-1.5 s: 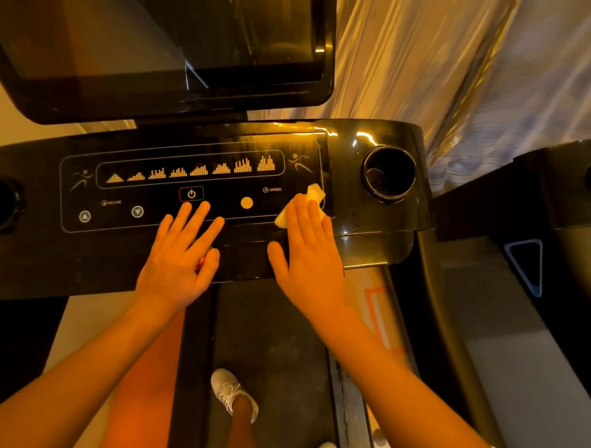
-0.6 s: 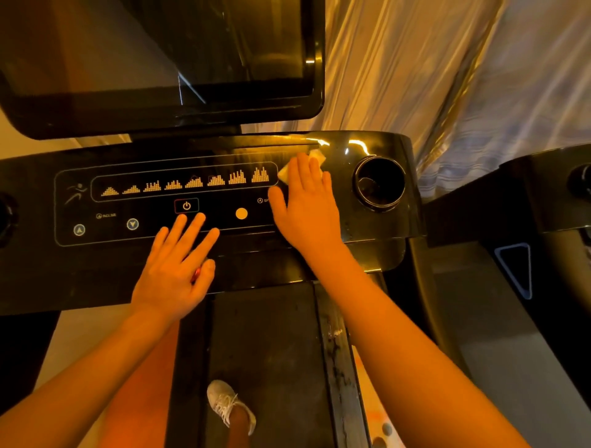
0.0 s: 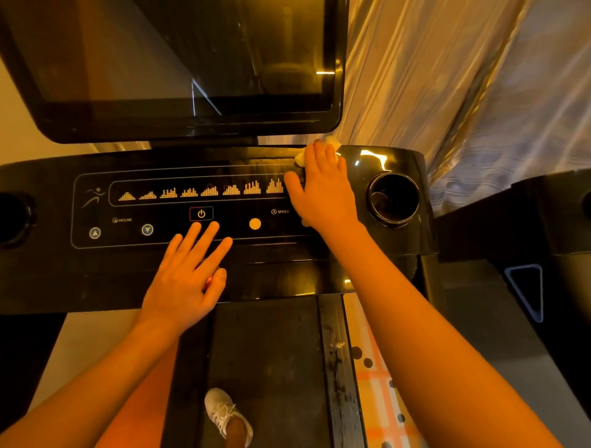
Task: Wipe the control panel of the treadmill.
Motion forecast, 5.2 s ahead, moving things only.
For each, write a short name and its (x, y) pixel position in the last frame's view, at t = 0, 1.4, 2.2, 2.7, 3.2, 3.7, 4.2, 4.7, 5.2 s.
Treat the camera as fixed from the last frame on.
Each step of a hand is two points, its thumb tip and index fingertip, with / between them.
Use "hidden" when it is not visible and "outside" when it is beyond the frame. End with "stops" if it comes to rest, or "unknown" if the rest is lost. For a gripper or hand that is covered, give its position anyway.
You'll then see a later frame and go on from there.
small folded white wipe: (317, 152) (320, 239) (326, 179) (324, 175) (325, 175) (341, 248) (341, 257) (343, 242) (339, 234)
left hand: (222, 266)/(225, 236) (221, 266)/(226, 236) (283, 217)/(277, 183) stops
right hand: (292, 171)/(309, 152) (299, 263)/(309, 229) (307, 195)/(319, 167) (307, 194)/(318, 164) (308, 193)/(320, 163) (320, 273)/(334, 233) (317, 284)/(333, 246) (324, 265)/(333, 230) (319, 254)/(332, 219)

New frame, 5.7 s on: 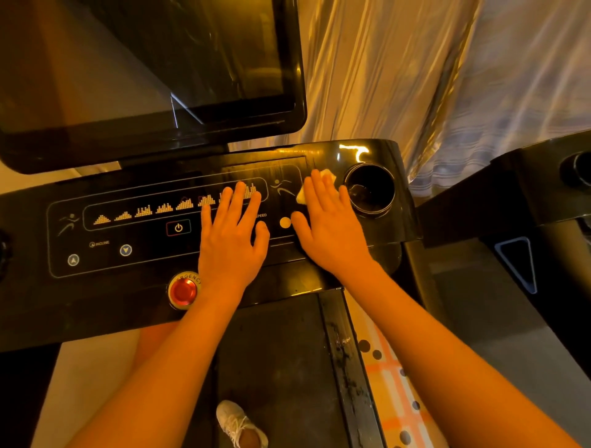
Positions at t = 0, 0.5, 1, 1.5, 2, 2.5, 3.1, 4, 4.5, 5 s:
small folded white wipe: (316, 187) (320, 192) (321, 213) (332, 258) (335, 266) (339, 255) (340, 247) (359, 251) (358, 266) (389, 252)
left hand: (258, 220)/(251, 190) (259, 221)/(252, 190) (259, 220)/(252, 190) (258, 220)/(250, 190) (258, 220)/(251, 190) (259, 220)/(254, 191) (297, 229)/(306, 203) stops
right hand: (295, 207)/(308, 173) (302, 213)/(315, 177) (299, 237)/(312, 200) (312, 282)/(325, 243) (316, 290)/(328, 253) (320, 277)/(331, 240) (327, 269)/(332, 234) (341, 269)/(355, 237) (340, 290)/(353, 253) (365, 266)/(389, 238)

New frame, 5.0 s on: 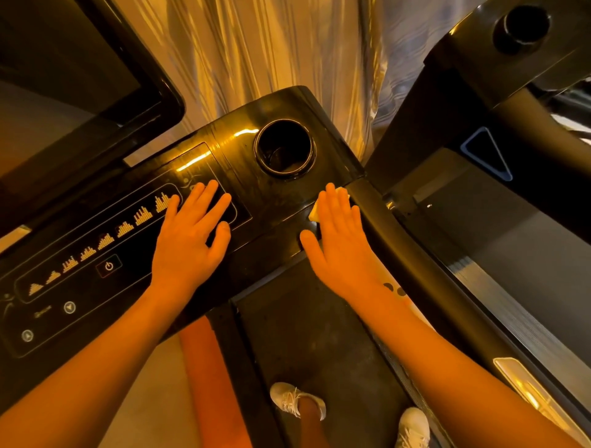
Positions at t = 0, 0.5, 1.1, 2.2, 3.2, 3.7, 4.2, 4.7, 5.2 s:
small folded white wipe: (326, 204) (304, 194) (283, 212) (306, 183) (331, 169) (321, 146) (316, 142) (336, 154) (332, 152)
left hand: (224, 219)/(224, 191) (223, 219)/(223, 191) (224, 219)/(224, 191) (224, 220)/(224, 192) (228, 210)/(223, 181) stops
right hand: (305, 228)/(324, 190) (286, 219)/(294, 181) (284, 231)/(276, 202) (284, 206)/(307, 170) (325, 190)/(330, 160) (317, 159)/(319, 140) (315, 148)/(314, 127) (341, 168)/(336, 145) (340, 166)/(331, 145)

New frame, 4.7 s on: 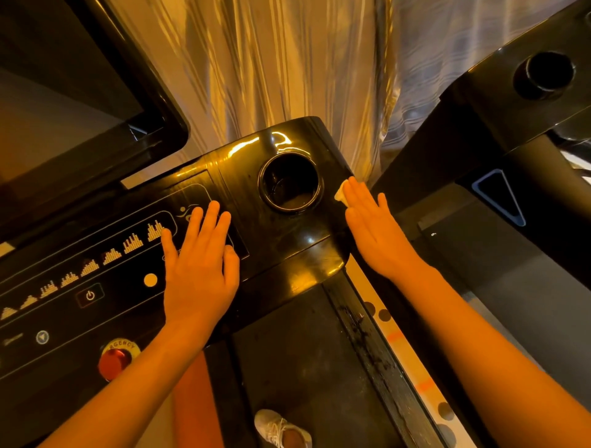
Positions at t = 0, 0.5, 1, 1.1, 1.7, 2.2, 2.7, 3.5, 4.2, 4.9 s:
small folded white wipe: (344, 192) (341, 190) (319, 154) (300, 138) (296, 135) (257, 136) (227, 151) (236, 193) (249, 224) (236, 244)
left hand: (226, 246)/(223, 213) (227, 246)/(223, 212) (228, 246)/(223, 213) (228, 246)/(223, 213) (229, 246)/(224, 214) (230, 247)/(226, 214) (230, 247)/(225, 214) (228, 246)/(223, 213) (218, 266)/(221, 233) (182, 306)/(185, 269)
right hand: (348, 210)/(344, 182) (348, 208)/(340, 181) (328, 175)/(322, 142) (311, 160)/(307, 123) (304, 154)/(297, 129) (253, 144)/(265, 146) (222, 174)/(233, 139) (239, 230)/(234, 190) (253, 237)/(248, 212) (238, 242)/(245, 232)

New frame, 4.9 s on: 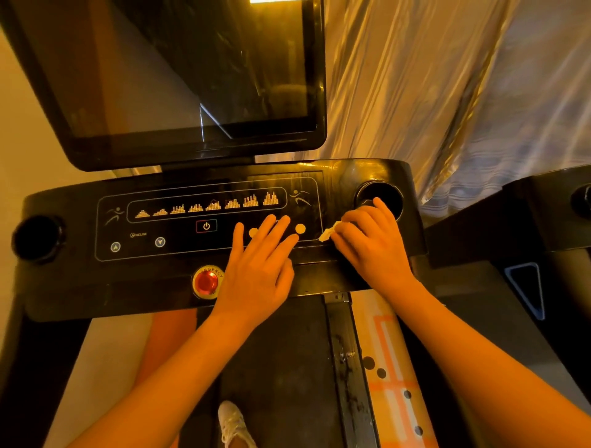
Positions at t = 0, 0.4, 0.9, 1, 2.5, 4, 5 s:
small folded white wipe: (331, 232) (324, 255) (379, 319) (393, 348) hidden outside outside
left hand: (287, 258)/(294, 234) (282, 268)/(292, 242) (331, 307)/(351, 284) (338, 325)/(362, 304) outside outside outside
right hand: (335, 230)/(340, 226) (330, 254)/(336, 248) (384, 323)/(393, 319) (398, 353)/(408, 349) unknown

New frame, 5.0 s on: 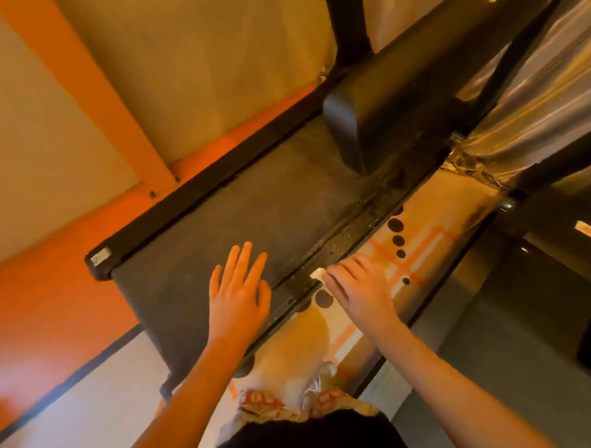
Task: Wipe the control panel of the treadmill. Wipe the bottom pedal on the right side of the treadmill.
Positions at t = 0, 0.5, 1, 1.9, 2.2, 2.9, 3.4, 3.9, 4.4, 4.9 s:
small folded white wipe: (319, 275) (218, 318) (210, 340) (205, 357) (207, 356) (214, 355) (200, 370) (199, 376) (195, 376) (184, 386)
left hand: (263, 281)/(260, 257) (164, 354)/(156, 333) (179, 362)/(168, 353) (189, 362)/(182, 357) (195, 360)/(187, 354) (216, 355)/(210, 353) (201, 368)/(197, 367) (210, 373)/(197, 367) (201, 374)/(191, 367) (193, 380)/(180, 375)
right hand: (327, 274)/(329, 270) (220, 316)/(224, 311) (207, 335)/(210, 333) (200, 353)/(203, 351) (203, 353)/(208, 351) (240, 335)/(235, 330) stops

